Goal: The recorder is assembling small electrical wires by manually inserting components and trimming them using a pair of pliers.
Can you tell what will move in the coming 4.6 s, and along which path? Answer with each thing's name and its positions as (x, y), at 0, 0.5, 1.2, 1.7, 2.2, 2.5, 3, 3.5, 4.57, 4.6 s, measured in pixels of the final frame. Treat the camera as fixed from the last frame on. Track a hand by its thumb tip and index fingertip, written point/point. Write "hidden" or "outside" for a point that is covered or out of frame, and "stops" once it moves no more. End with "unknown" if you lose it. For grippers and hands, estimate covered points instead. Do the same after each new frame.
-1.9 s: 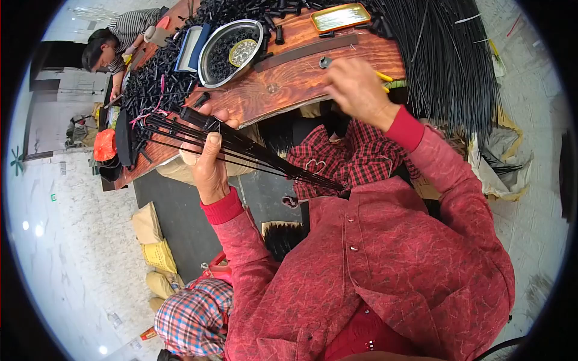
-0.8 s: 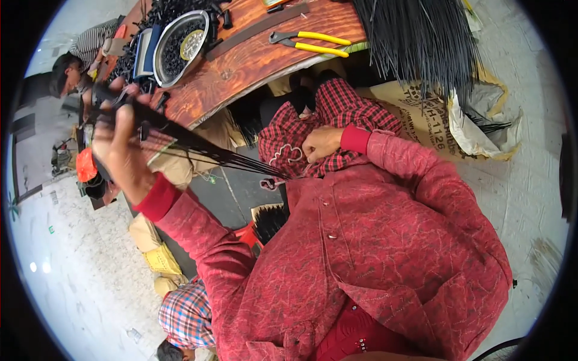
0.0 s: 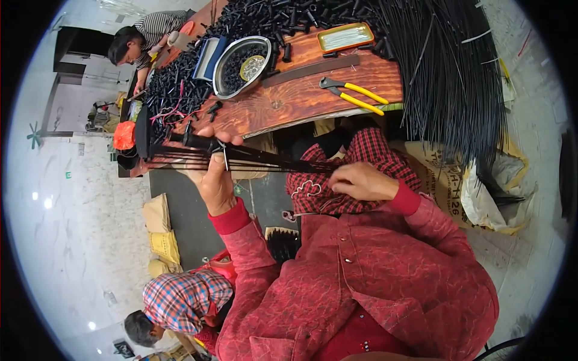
black umbrella rib bundle with plastic runner: (248, 158) (224, 160) (228, 155) (230, 149) (237, 146) stops
left hand: (219, 154)/(206, 128) (215, 159)/(208, 136) (220, 154)/(214, 128) (220, 142)/(208, 120) (228, 137)/(207, 116) (228, 138)/(211, 117) (229, 136)/(215, 116) (227, 139)/(213, 120) (211, 133)/(205, 113) (212, 133)/(205, 112)
right hand: (336, 190)/(336, 186) (243, 159)/(238, 153) (238, 149)/(233, 145) (237, 141)/(233, 135) (243, 132)/(238, 123) (245, 137)/(234, 128) (251, 151)/(234, 151) (240, 152)/(244, 137) (250, 146)/(256, 138) (251, 145)/(256, 138)

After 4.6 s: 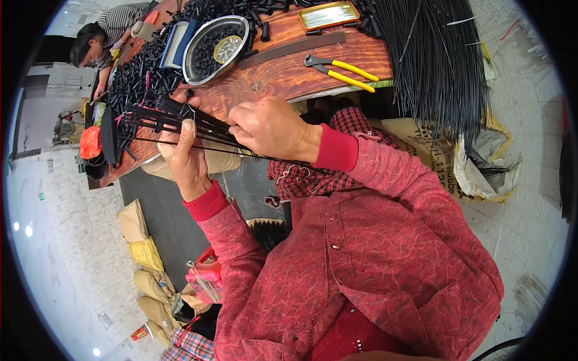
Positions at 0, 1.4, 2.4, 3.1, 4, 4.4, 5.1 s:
black umbrella rib bundle with plastic runner: (217, 133) (220, 137) (221, 141) (220, 141) (220, 135) (223, 130) (228, 125)
left hand: (189, 120)/(179, 98) (198, 128)/(186, 103) (194, 141)/(190, 110) (199, 142)/(197, 109) (204, 135)/(198, 110) (211, 124)/(208, 103) (209, 112)/(205, 91)
right hand: (236, 130)/(241, 122) (245, 134)/(252, 125) (243, 144)/(243, 141) (235, 144)/(241, 145) (230, 136)/(243, 135) (234, 126)/(247, 128) (236, 117)/(247, 122)

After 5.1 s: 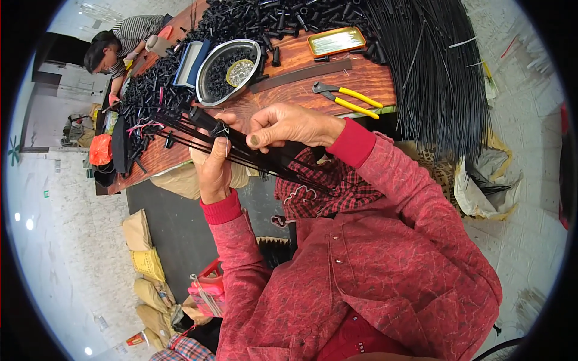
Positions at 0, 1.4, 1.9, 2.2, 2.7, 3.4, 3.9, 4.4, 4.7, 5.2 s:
black umbrella rib bundle with plastic runner: (240, 150) (248, 147) (248, 147) (250, 148) (255, 150) (259, 152) (259, 145) (257, 147) (262, 143) (266, 141)
left hand: (224, 137)/(219, 115) (239, 127)/(236, 109) (236, 136)/(232, 108) (243, 128)/(230, 99) (247, 128)/(235, 103) (254, 132)/(242, 110) (258, 129)/(245, 104) (258, 126)/(244, 101) (261, 121)/(247, 98) (262, 116)/(248, 95)
right hand: (249, 143)/(259, 147) (251, 136)/(265, 141) (253, 139)/(267, 145) (252, 133)/(268, 140) (255, 135)/(268, 143) (262, 135)/(274, 140) (270, 118)/(264, 113) (270, 125)/(252, 115) (273, 117)/(260, 109) (265, 112)/(263, 95)

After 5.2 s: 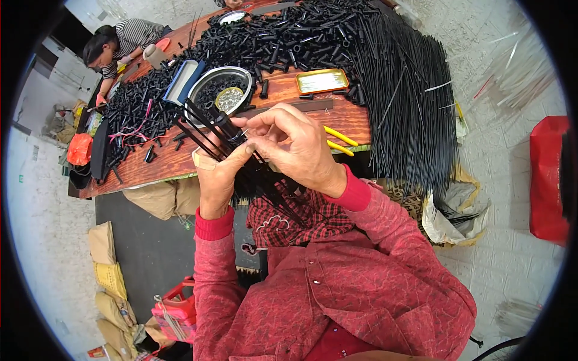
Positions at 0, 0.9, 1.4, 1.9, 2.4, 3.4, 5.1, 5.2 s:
black umbrella rib bundle with plastic runner: (253, 168) (253, 166) (260, 161) (250, 163) (246, 169) (254, 182) (245, 180) (244, 180)
yellow-handled cutting pliers: (333, 139) (333, 139) (333, 139) (324, 128) (321, 138) (298, 145) (304, 162) (303, 159)
left hand: (252, 144)/(241, 123) (251, 144)/(242, 122) (261, 139)/(252, 117) (245, 142)/(236, 119) (247, 144)/(237, 124) (255, 162)/(245, 133) (254, 167)/(244, 139) (250, 167)/(240, 140)
right hand: (256, 140)/(256, 125) (260, 132)/(264, 131) (269, 123)/(268, 127) (324, 132)/(332, 123) (328, 151)/(332, 142) (312, 164)/(312, 143) (314, 160)/(341, 174) (319, 181)/(328, 177)

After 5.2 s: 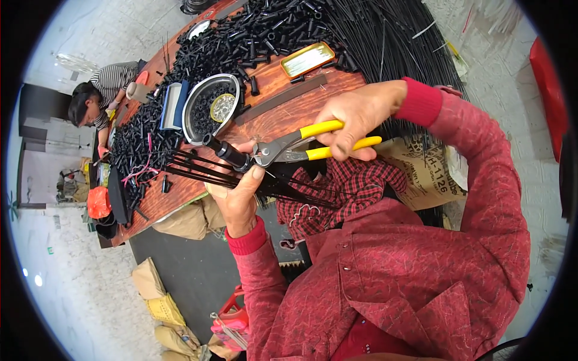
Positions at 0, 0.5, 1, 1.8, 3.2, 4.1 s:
yellow-handled cutting pliers: (309, 144) (303, 151) (294, 142) (296, 140) (246, 143) (290, 143)
left hand: (259, 168)/(242, 145) (250, 178)/(232, 152) (251, 170)/(235, 145) (253, 166)/(240, 142) (250, 164)/(224, 140) (252, 169)/(235, 146)
right hand: (332, 162)/(341, 154) (321, 146)/(335, 157) (332, 151)/(302, 113) (330, 142)/(314, 116) (266, 171)/(261, 153) (305, 155)/(302, 155)

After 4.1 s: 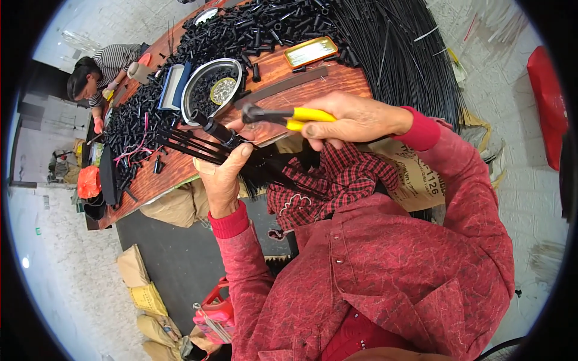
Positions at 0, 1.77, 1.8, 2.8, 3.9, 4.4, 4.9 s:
yellow-handled cutting pliers: (291, 117) (292, 138) (293, 139) (300, 135) (303, 128) (310, 128) (304, 130)
left hand: (250, 144)/(235, 122) (248, 148)/(236, 122) (248, 149)/(236, 120) (254, 153)/(241, 123) (257, 142)/(242, 116) (261, 142)/(246, 113) (253, 149)/(235, 116)
right hand: (304, 132)/(301, 135) (303, 151)/(306, 149) (304, 150)/(309, 151) (314, 122)/(332, 148) (327, 123)/(339, 127) (343, 147)/(338, 157) (326, 140)/(311, 148)

